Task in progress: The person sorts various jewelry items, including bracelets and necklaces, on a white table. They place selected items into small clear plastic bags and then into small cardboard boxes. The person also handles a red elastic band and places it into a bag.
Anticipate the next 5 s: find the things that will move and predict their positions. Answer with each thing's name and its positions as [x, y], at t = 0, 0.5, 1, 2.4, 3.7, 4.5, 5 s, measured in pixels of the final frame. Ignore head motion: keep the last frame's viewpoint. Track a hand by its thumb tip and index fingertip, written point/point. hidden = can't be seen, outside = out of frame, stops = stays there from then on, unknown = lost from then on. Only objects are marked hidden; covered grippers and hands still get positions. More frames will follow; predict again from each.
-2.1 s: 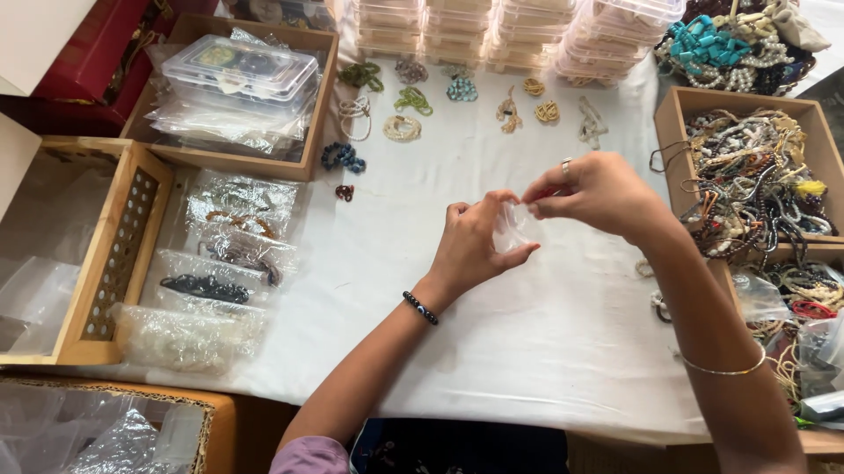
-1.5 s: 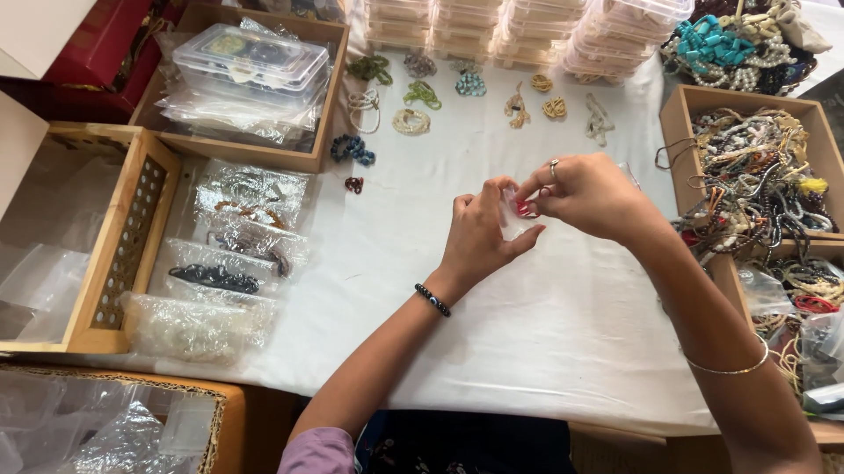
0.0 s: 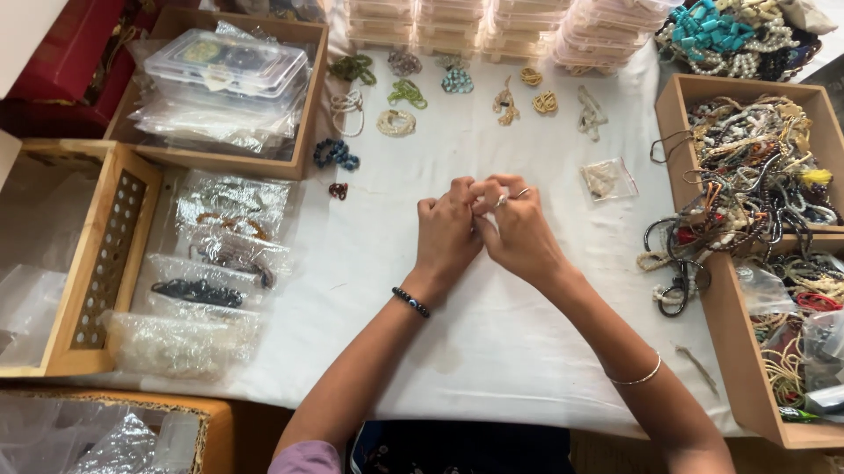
small clear zip bag: hidden [491, 224] [492, 210] [579, 182] [608, 186] stops
red elastic band: hidden hidden [495, 216] [567, 190] [594, 188] stops
beige bead strand with dark tip: [505, 104] [505, 104] [505, 104] [505, 104] [556, 187] [511, 241] [511, 241]
left hand: [478, 213]/[469, 184] [491, 233]/[483, 187] [478, 229]/[481, 199] [495, 229]/[499, 217] [446, 153]/[440, 145] [49, 186]/[47, 175] [46, 194]/[32, 170]
right hand: [481, 221]/[477, 209] [474, 265]/[474, 208] [516, 217]/[519, 189] [603, 165]/[601, 163] [574, 166]/[556, 153] [501, 204]/[491, 192] [506, 243]/[484, 235]

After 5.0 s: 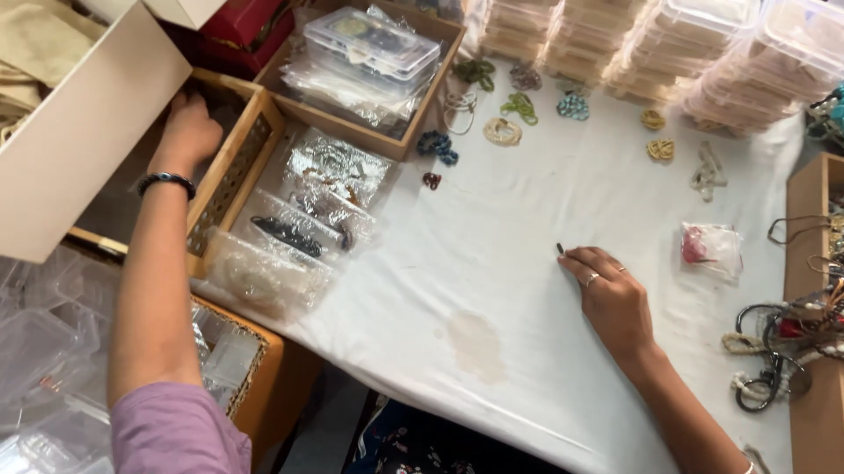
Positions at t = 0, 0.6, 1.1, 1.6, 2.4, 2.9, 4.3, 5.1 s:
beige bead strand with dark tip: [596, 268] [596, 268] [596, 268] [596, 268] [596, 268] [596, 268] [590, 199] [563, 214]
small clear zip bag: hidden [317, 119] [598, 229] [594, 236] [596, 255] [581, 234] [575, 215] [565, 220]
left hand: [203, 122]/[198, 100] [326, 113]/[322, 84] [593, 228]/[611, 204] [587, 238]/[584, 226] [590, 284]/[616, 226] [589, 258]/[586, 210] [594, 247]/[570, 194] [594, 244]/[571, 193]
right hand: [584, 272]/[564, 258] [571, 268]/[562, 239] [618, 247]/[609, 249] [598, 236]/[595, 241] [591, 243]/[607, 260] [606, 242]/[608, 223] [605, 194]/[608, 175] [590, 203]/[585, 186]

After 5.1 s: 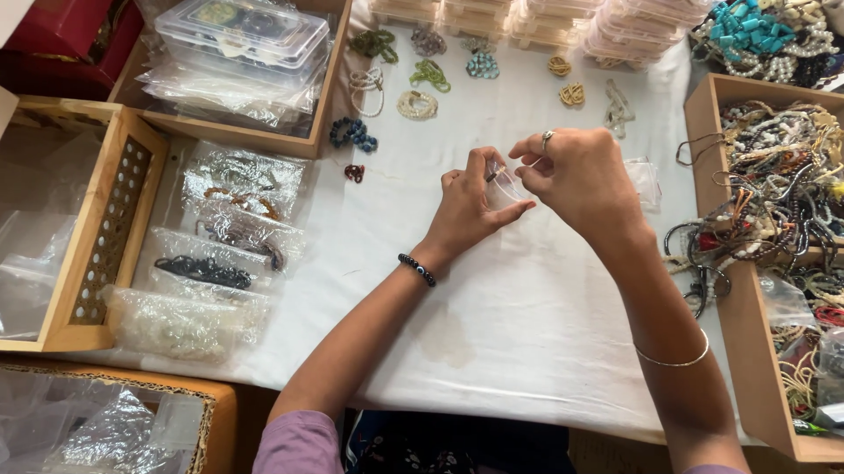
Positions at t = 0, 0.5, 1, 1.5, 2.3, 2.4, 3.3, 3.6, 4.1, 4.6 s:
beige bead strand with dark tip: [498, 184] [497, 186] [496, 187] [503, 190] [514, 195] [515, 196] [532, 201] [522, 192] stops
small clear zip bag: [501, 188] [494, 187] [501, 180] [500, 187] [504, 174] [510, 183] [535, 189] stops
left hand: [534, 207]/[500, 160] [518, 203]/[496, 158] [528, 196]/[498, 161] [524, 208]/[501, 162] [520, 186]/[495, 155] [518, 183]/[500, 145] [526, 204]/[539, 201] [525, 201]/[519, 179] [507, 193]/[505, 183] [513, 195]/[510, 185]
right hand: [522, 169]/[514, 152] [509, 175]/[504, 166] [532, 206]/[524, 171] [520, 182]/[508, 177] [515, 195]/[518, 177] [530, 183]/[527, 183] [557, 182]/[554, 180] [540, 199]/[534, 176] [520, 229]/[528, 202] [542, 203]/[542, 189]

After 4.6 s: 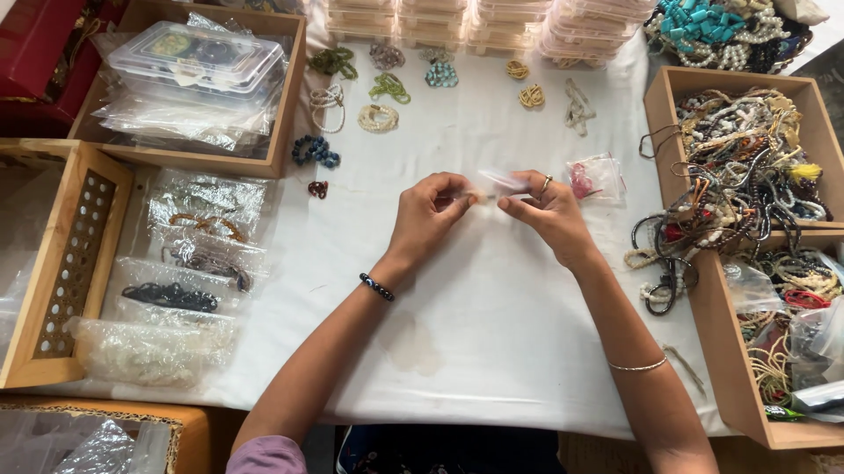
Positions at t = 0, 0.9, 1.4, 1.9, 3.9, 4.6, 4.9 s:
beige bead strand with dark tip: [483, 199] [491, 222] [486, 211] [481, 200] [562, 189] stops
small clear zip bag: [494, 190] [490, 213] [487, 196] [481, 202] [566, 191] stops
left hand: [472, 199]/[470, 189] [479, 217]/[476, 197] [471, 199]/[479, 188] [468, 208]/[462, 198] unknown
right hand: [503, 205]/[502, 191] [507, 206]/[516, 199] [500, 198]/[499, 189] [495, 214]/[507, 206] [485, 208]/[490, 205] [485, 208]/[492, 205] [483, 208]/[485, 207]

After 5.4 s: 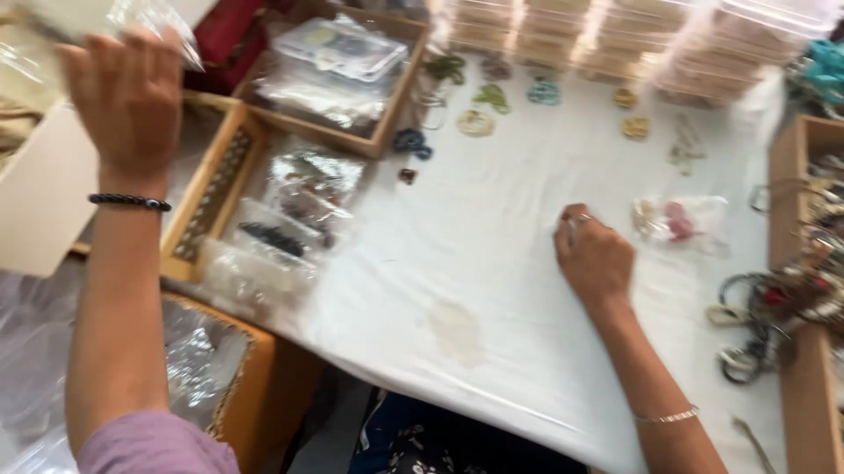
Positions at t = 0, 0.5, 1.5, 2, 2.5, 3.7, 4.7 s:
larger clear plastic bag: [156, 29] [220, 15] outside hidden hidden hidden hidden
clear plastic lidded case: [339, 49] [339, 49] [359, 44] outside [345, 49] [357, 41] [357, 41]
white cardboard box of cloth pouches: [40, 165] [40, 165] [40, 165] [40, 165] [40, 165] outside outside
left hand: [160, 52]/[162, 49] [212, 131]/[212, 125] [341, 34]/[331, 28] [372, 69]/[359, 63] [242, 122]/[219, 101] outside outside
right hand: [563, 222]/[567, 219] [565, 227]/[569, 224] [363, 74]/[368, 34] outside [372, 92]/[364, 60] [126, 184]/[65, 143] [95, 176]/[74, 142]

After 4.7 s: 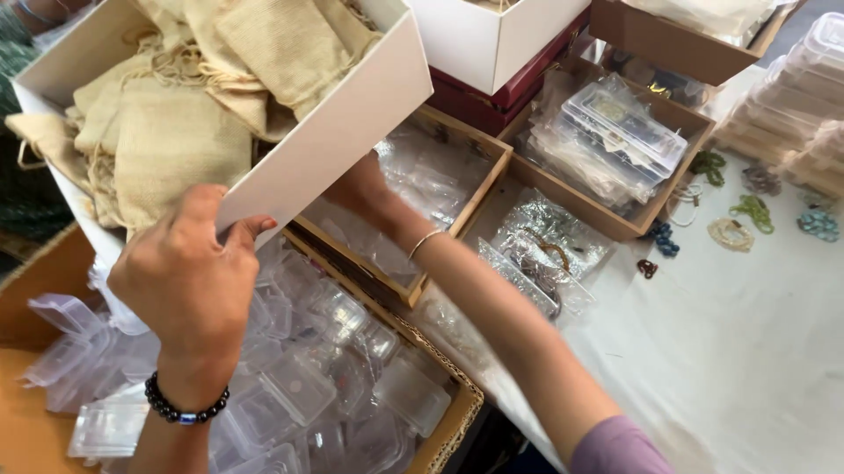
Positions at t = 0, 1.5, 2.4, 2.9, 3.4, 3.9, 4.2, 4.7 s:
white cardboard box of cloth pouches: [224, 116] [291, 93] [551, 146] stops
small clear zip bag: hidden [834, 411] [794, 378] [814, 370] [802, 381] [817, 391] [802, 398] [803, 408]
left hand: [263, 210]/[217, 196] [301, 144]/[280, 128] [772, 379]/[786, 349] [790, 359]/[772, 327] [810, 377]/[786, 352] [819, 395]/[818, 376] [792, 412]/outside [799, 423]/outside
right hand: [315, 171]/[310, 133] outside [829, 385]/[829, 377] [824, 390]/outside [806, 389]/[820, 390] [808, 392]/[835, 382] [797, 389]/[805, 384] [792, 384]/[799, 391]

